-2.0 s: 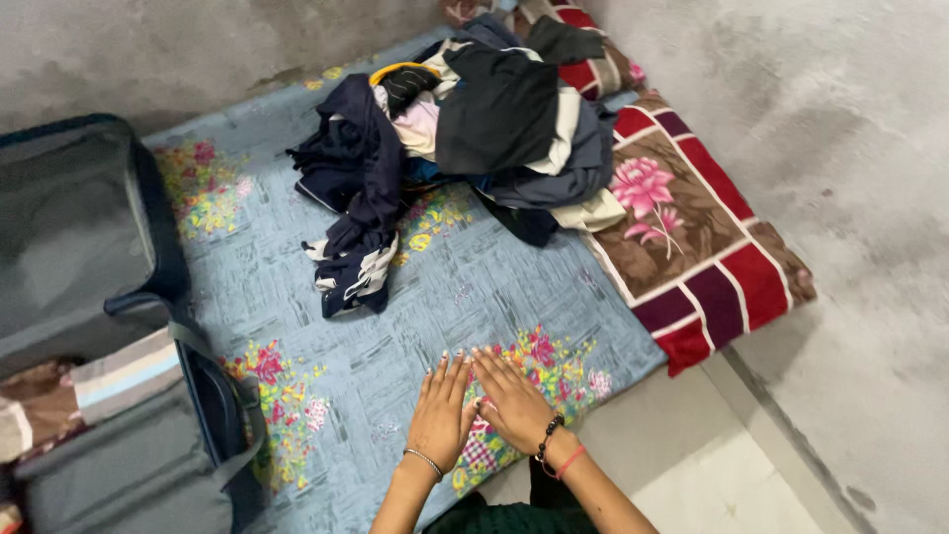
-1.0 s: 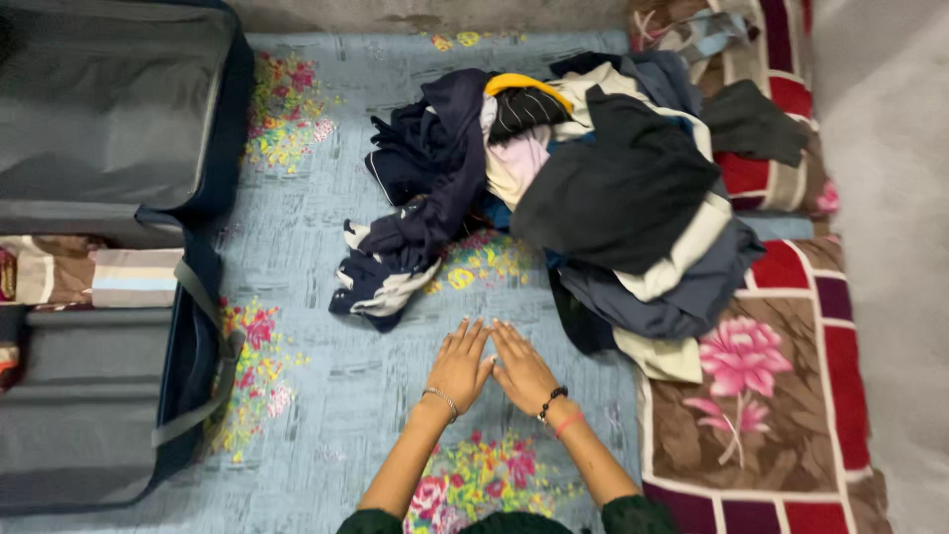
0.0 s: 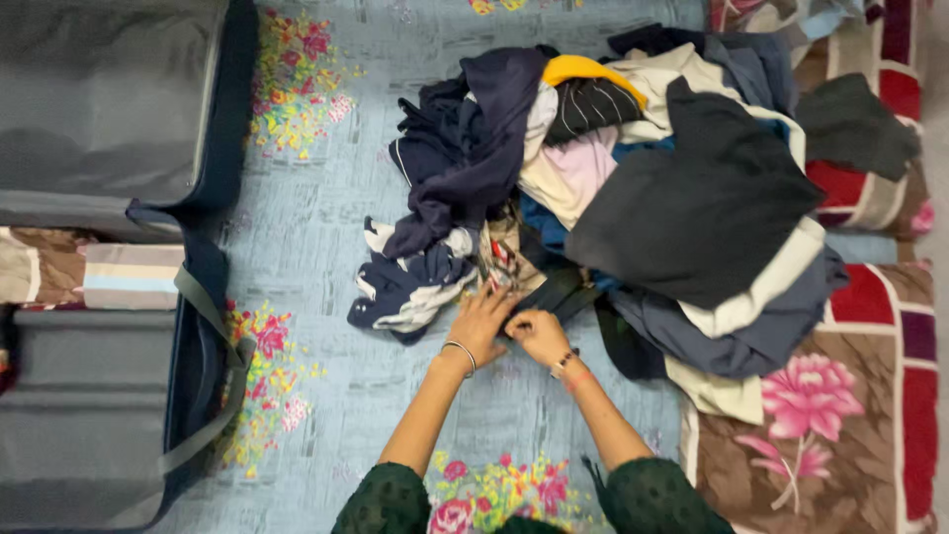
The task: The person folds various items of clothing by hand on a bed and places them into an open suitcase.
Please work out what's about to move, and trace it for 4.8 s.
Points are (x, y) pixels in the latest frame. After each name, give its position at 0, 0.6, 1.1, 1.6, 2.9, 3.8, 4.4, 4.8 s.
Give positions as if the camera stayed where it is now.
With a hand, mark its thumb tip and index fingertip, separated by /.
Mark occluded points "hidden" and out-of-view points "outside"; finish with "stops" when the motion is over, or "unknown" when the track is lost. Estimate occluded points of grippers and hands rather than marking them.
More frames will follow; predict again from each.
navy and beige square-patterned pillowcase: (522, 274) (527, 391) (454, 451) (451, 464) (391, 464) (398, 463) (387, 479) (384, 469)
left hand: (500, 350)/(520, 294) (444, 489)/(464, 461) (333, 529)/(340, 493) (337, 451)/(335, 437) outside outside outside outside
right hand: (514, 330)/(509, 327) (570, 413)/(551, 389) (603, 501)/(599, 491) (514, 470)/(515, 447) (313, 352)/(309, 348) (326, 353)/(321, 359) (319, 366)/(311, 365) (281, 339)/(286, 337)

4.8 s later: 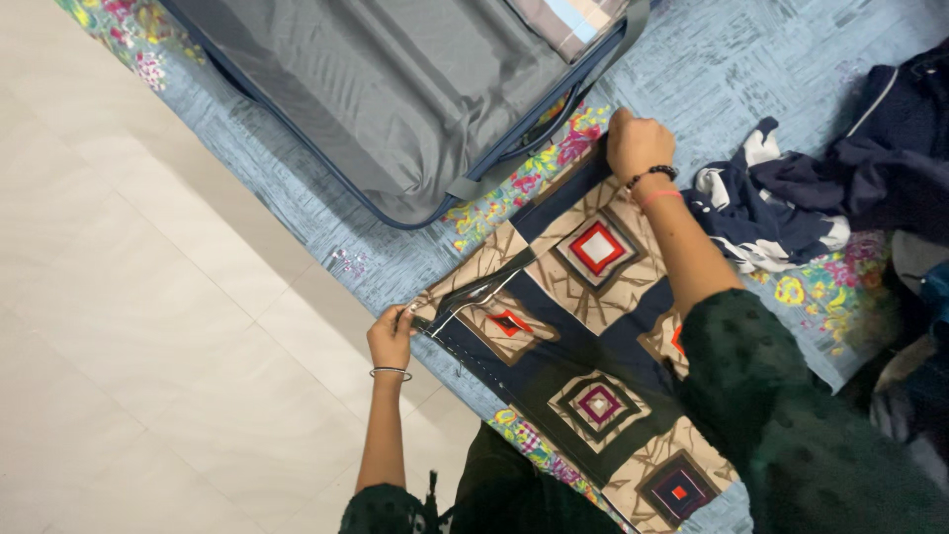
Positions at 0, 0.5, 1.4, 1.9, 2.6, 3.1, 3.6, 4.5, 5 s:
left hand: (410, 310)/(411, 308) (434, 316)/(421, 301) (437, 319)/(422, 316) (443, 314)/(428, 308) (419, 303)/(397, 294) (410, 302)/(403, 301) (414, 334)/(409, 341) (554, 422)/(550, 427) (561, 445)/(565, 451)
right hand: (611, 131)/(613, 133) (518, 273)/(512, 262) (500, 262)/(501, 254) (536, 222)/(537, 234) (627, 190)/(656, 178) (605, 125)/(604, 121) (528, 413)/(515, 388) (640, 519)/(635, 499) outside

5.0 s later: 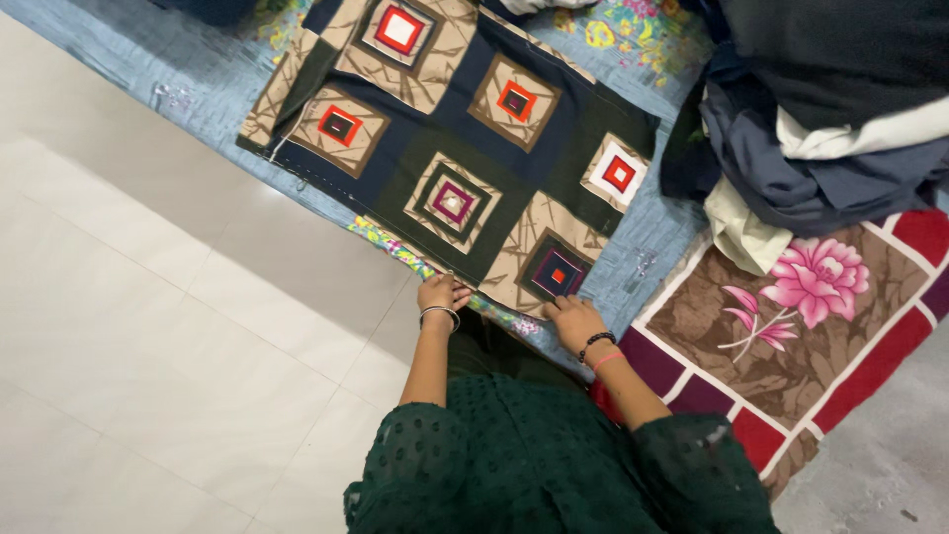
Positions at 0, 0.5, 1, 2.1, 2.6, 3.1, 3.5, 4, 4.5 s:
navy and beige square-patterned pillowcase: (463, 136) (442, 147) (438, 162) (431, 135) (455, 137) (470, 145) (463, 140) (439, 127) (431, 129)
left hand: (451, 273)/(458, 279) (526, 322)/(530, 305) (532, 332)/(541, 320) (379, 232)/(380, 227) (309, 201)/(310, 195) (294, 178)/(293, 173) (282, 163)/(277, 172) (274, 161)/(269, 176) (273, 189)/(265, 194)
right hand: (558, 320)/(547, 313) (627, 200)/(634, 187) (655, 150)/(655, 142) (539, 36)/(537, 34) outside outside (433, 167)/(443, 160) (427, 246)/(428, 259) (434, 267)/(434, 278)

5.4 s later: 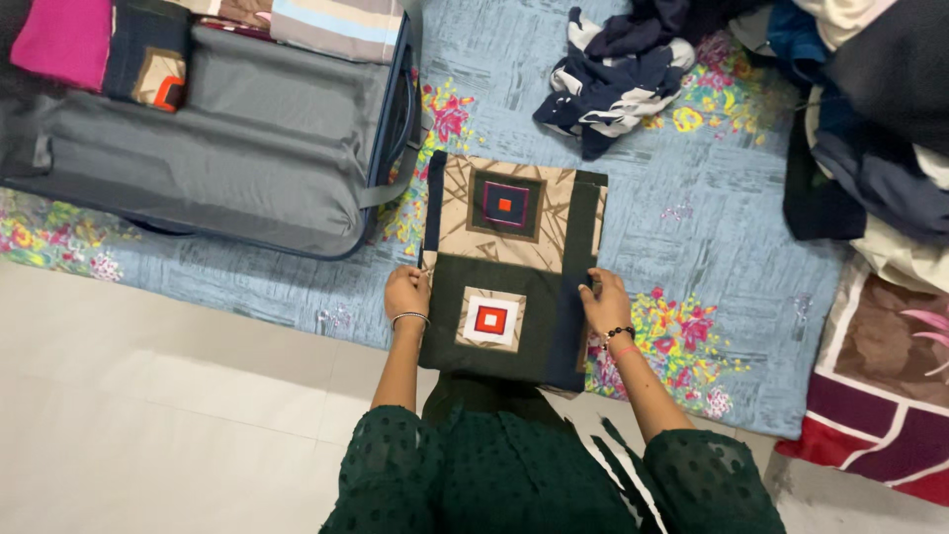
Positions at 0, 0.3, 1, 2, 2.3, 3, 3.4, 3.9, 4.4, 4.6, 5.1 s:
navy and beige square-patterned pillowcase: (507, 267) (496, 273) (501, 295) (495, 274) (495, 274) (514, 260) (519, 264) (514, 286) (538, 275) (535, 274) (526, 260)
left hand: (420, 273)/(415, 273) (407, 256)/(398, 250) (452, 222)/(440, 172) (465, 289)/(458, 248) (420, 321)/(401, 288) (447, 371)/(416, 373) (436, 387)/(432, 396) (426, 412)/(421, 419) (448, 352)/(452, 337) (446, 307)/(455, 297) (438, 228)/(447, 229)
right hand: (582, 287)/(592, 270) (582, 240)/(592, 222) (587, 166)/(594, 158) (478, 303)/(475, 263) (575, 330)/(594, 299) (609, 406)/(620, 391) (602, 393)/(609, 397) (608, 415)/(618, 405) (679, 360)/(654, 358) (675, 317)/(650, 313) (628, 238)/(621, 243)

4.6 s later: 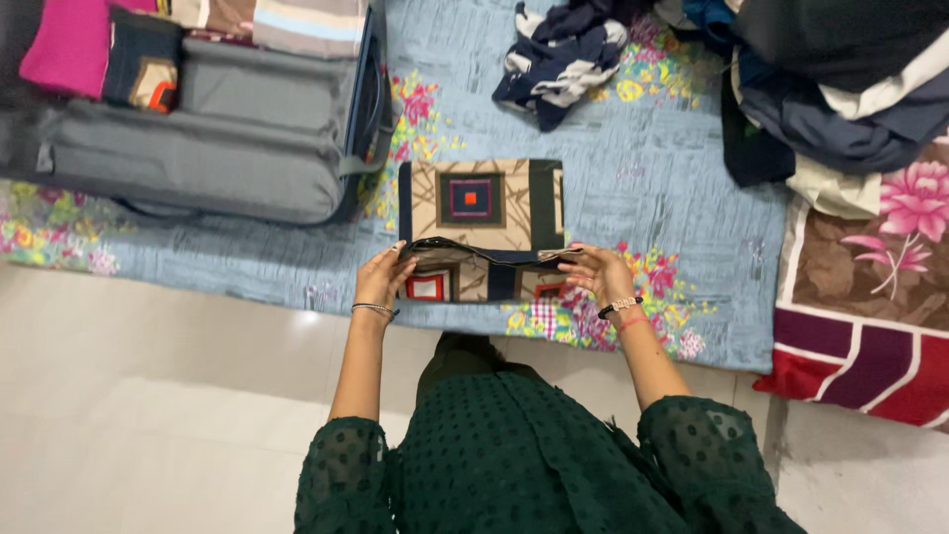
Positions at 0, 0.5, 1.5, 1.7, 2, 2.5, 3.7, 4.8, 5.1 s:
navy and beige square-patterned pillowcase: (482, 234) (476, 229) (451, 199) (451, 199) (451, 199) (451, 199) (451, 199) (464, 182) (466, 176)
left hand: (394, 252)/(404, 246) (390, 197)/(399, 199) (428, 252)/(423, 215) (422, 264)/(411, 230) (436, 252)/(428, 212) (437, 233)/(428, 193) (421, 211)/(408, 174) (421, 234)/(418, 218) (417, 204)/(431, 171)
right hand: (599, 248)/(579, 249) (560, 197)/(555, 202) (493, 253)/(489, 222) (516, 274)/(520, 240) (459, 272)/(458, 240) (453, 244)/(463, 210) (491, 188)/(514, 160) (440, 232)/(428, 191) (491, 227)/(456, 208)

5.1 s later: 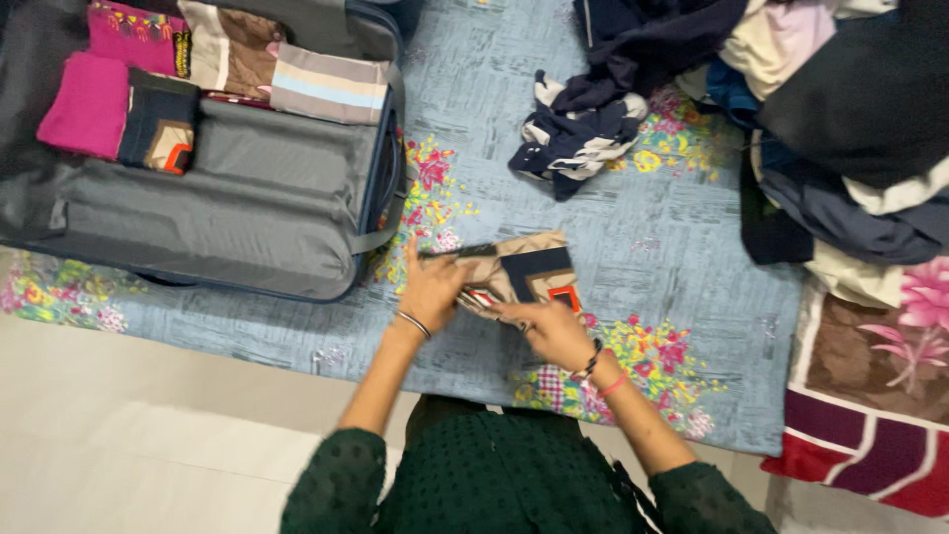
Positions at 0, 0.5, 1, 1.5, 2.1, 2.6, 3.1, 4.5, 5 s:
navy and beige square-patterned pillowcase: (512, 277) (560, 285) (525, 325) (517, 315) (519, 291) (521, 289) (519, 285) (519, 289) (517, 276)
left hand: (455, 290)/(473, 261) (466, 265)/(464, 268) (475, 395)/(481, 390) (479, 377)/(476, 365) (477, 279)/(467, 274) (471, 272)/(461, 268) (466, 304)/(456, 293) (480, 313)/(462, 314) (464, 303)/(457, 301)
right hand: (530, 323)/(497, 302) (624, 270)/(599, 254) (594, 373)/(568, 370) (578, 374)/(558, 369) (573, 273)/(571, 280) (567, 265)/(572, 278) (583, 302)/(581, 293) (576, 278)/(580, 273) (568, 244)/(571, 240)

